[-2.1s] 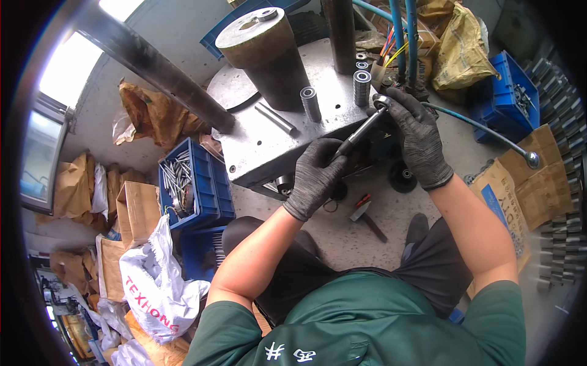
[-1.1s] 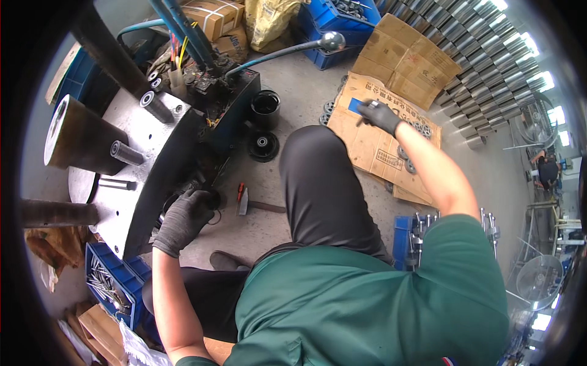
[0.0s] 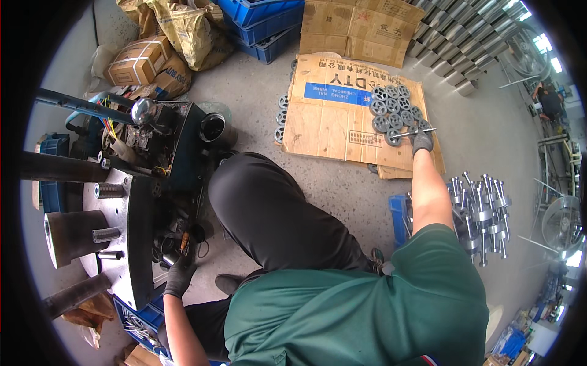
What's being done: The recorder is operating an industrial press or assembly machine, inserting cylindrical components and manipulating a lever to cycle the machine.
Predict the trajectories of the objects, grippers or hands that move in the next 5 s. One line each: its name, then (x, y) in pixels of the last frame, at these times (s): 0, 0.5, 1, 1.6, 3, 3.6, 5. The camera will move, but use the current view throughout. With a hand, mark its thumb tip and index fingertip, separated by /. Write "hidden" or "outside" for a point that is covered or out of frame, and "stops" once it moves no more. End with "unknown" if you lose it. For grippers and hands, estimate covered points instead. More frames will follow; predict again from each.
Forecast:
steel shaft with bearing: (414, 133) (412, 127) (414, 128) (412, 133) (367, 147) (362, 130) (154, 239)
spoked metal wheel: (393, 138) (393, 138) (393, 138) (393, 138) (355, 165) (361, 155) (171, 256)
left hand: (194, 266)/(190, 260) (194, 268)/(192, 264) (195, 273)/(191, 266) (195, 279)/(191, 272) (197, 269)/(194, 260) (199, 270)/(193, 260) (167, 235)/(172, 226)
right hand: (419, 122)/(421, 123) (407, 121)/(408, 119) (406, 124)/(406, 127) (392, 129)/(403, 132) (355, 156)/(358, 158) (348, 153)/(352, 156) (193, 202)/(190, 195)

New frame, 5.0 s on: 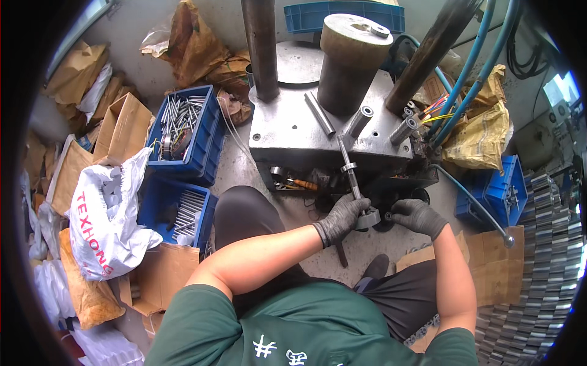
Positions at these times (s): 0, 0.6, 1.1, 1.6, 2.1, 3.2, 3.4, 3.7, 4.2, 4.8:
steel shaft with bearing: (352, 179) (338, 160) (335, 159) (356, 176) (344, 141) outside outside outside outside (365, 3)
spoked metal wheel: (367, 219) (359, 192) (354, 192) (367, 195) (375, 156) (349, 17) (352, 18) (359, 20) (365, 20) (369, 24)
long steel sleeve tube: (319, 113) (314, 113) (309, 105) (341, 127) (252, 102) outside outside outside outside outside
blue lever with ball knob: (472, 197) (472, 197) (472, 197) (472, 197) (472, 197) (472, 197) (472, 197) (472, 197) (472, 197) (455, 203)
left hand: (368, 200)/(371, 202) (352, 170)/(356, 179) (351, 168)/(351, 177) (371, 187)/(366, 185) (366, 147)/(364, 135) (355, 3)/(351, 8) (358, 4)/(354, 5) outside outside outside
right hand: (394, 220)/(394, 213) (388, 217)/(386, 212) (389, 219)/(391, 218) (376, 198)/(373, 213) (371, 228)/(373, 224) (377, 216)/(372, 208) (381, 224)/(371, 210) (380, 225)/(372, 214) (437, 211)/(437, 195) (449, 263)/(455, 250)

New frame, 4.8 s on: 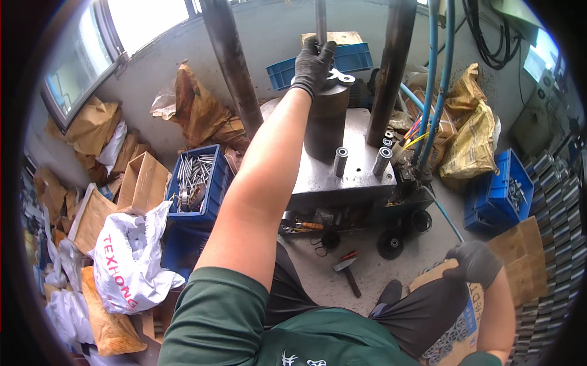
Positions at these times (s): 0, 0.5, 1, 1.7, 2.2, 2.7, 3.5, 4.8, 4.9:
long steel sleeve tube: (321, 20) (325, 21) (326, 20) (326, 20) (325, 22) (326, 24) (326, 25) (323, 36) (322, 36)
blue lever with ball knob: (445, 215) (443, 218) (444, 216) (443, 215) (443, 215) (462, 183) (446, 217) (449, 214) (448, 212)
left hand: (336, 44)/(325, 42) (336, 53)/(325, 43) (333, 57)/(325, 43) (333, 56)/(326, 42) (333, 55)/(326, 45) (335, 58)/(327, 49) (317, 47)/(325, 43) (317, 52)/(328, 51) (316, 52)/(327, 51)
right hand: (447, 273)/(452, 259) (446, 267)/(452, 264) (459, 259)/(456, 258) (455, 257)/(458, 256) (460, 253)/(458, 250) (503, 146)/(502, 140) (457, 262)/(458, 260) (464, 254)/(462, 248) (465, 249)/(461, 244)

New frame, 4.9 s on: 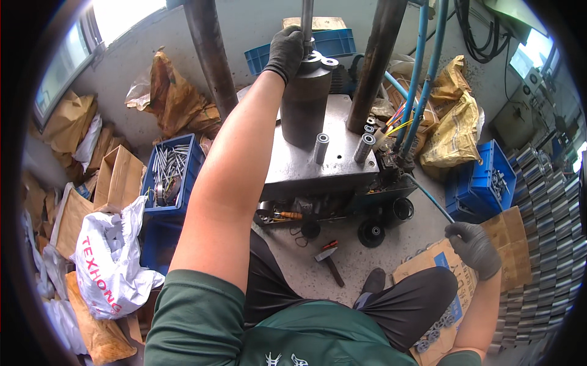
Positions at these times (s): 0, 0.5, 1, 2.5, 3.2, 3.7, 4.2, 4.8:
steel shaft with bearing: (306, 48) (306, 48) (306, 49) (280, 47) (286, 47) (307, 37) (314, 39) (318, 40)
spoked metal wheel: (310, 58) (310, 58) (311, 58) (287, 55) (292, 55) (312, 57) (319, 59) hidden
long steel sleeve tube: (306, 18) (306, 19) (307, 19) (281, 13) (286, 13) (309, 6) (318, 7) (324, 8)
blue lever with ball knob: (433, 200) (434, 201) (435, 203) (471, 161) (465, 162) (450, 170) (440, 197) (440, 197)
left hand: (299, 35)/(311, 34) (298, 37)/(311, 35) (300, 36)/(311, 36) (272, 36)/(279, 32) (283, 39)/(286, 33) (311, 31)/(308, 32) (313, 35)/(306, 30) (324, 44)/(315, 33)
right hand: (452, 239)/(448, 233) (450, 240)/(447, 235) (450, 242)/(446, 237) (468, 99)/(477, 106) (473, 110)/(476, 111) (484, 138)/(484, 135) (411, 204)/(409, 188) (328, 148)/(327, 140)

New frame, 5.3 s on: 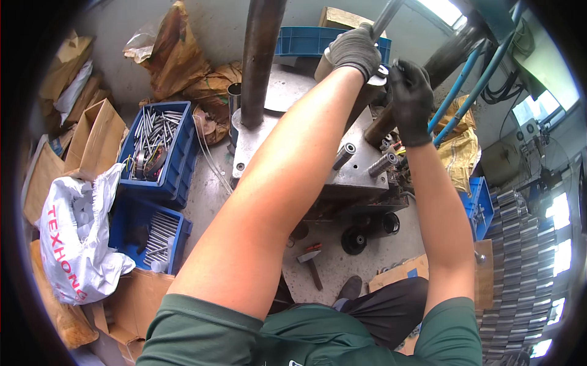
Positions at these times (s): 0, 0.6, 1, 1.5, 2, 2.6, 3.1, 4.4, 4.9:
steel shaft with bearing: (371, 42) (343, 28) (354, 35) (369, 37) (366, 38) (364, 34) (373, 34) (370, 37) (366, 34)
spoked metal wheel: hidden (356, 36) (363, 40) (375, 38) (372, 38) (371, 35) (380, 36) (378, 40) (374, 33)
long steel sleeve tube: (387, 16) (288, 2) outside outside outside outside outside outside outside
blue lever with ball knob: (478, 256) (478, 256) (478, 256) (478, 256) (490, 241) (485, 199) (492, 210) (494, 235) (491, 235)
small ball bearing: (394, 67) (367, 63) (376, 66) (373, 69) (368, 67) (366, 67) (362, 65) stops
left hand: (374, 46)/(368, 34) (351, 17)/(329, 9) (358, 25)/(347, 20) (379, 29)/(372, 24) (380, 29)/(366, 20) (375, 22)/(367, 17) (391, 36)/(379, 21) (388, 40)/(379, 29) (384, 36)/(373, 25)
right hand: (391, 71)/(395, 64) (366, 66)/(372, 59) (362, 65)/(376, 54) (410, 129)/(408, 121) (466, 235)/(469, 230) (486, 140)/(487, 135) (486, 159)/(487, 159) (469, 219)/(472, 208) (466, 223)/(470, 210)

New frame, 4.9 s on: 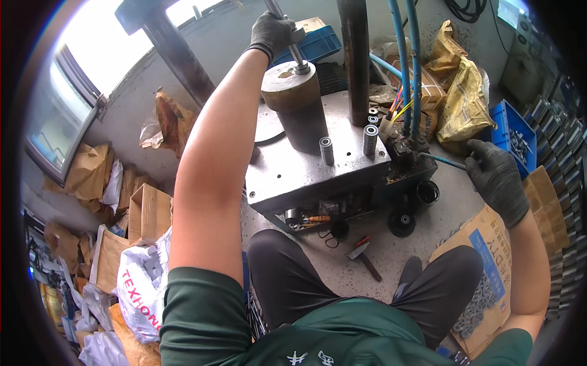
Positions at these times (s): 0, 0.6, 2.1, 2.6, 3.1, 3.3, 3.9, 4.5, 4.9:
long steel sleeve tube: (273, 6) hidden outside outside (284, 2) outside outside stops
blue lever with ball knob: (451, 163) (439, 166) (450, 184) (452, 137) (455, 166) (449, 167) (456, 185) (457, 177) (458, 184)
right hand: (471, 160)/(472, 143) (470, 187)/(467, 174) (478, 227)/(467, 216) (488, 80)/(484, 66) (490, 170)/(480, 151) (480, 190)/(468, 177) (473, 228)/(467, 219) (476, 216)/(468, 207) (474, 226)/(467, 218)

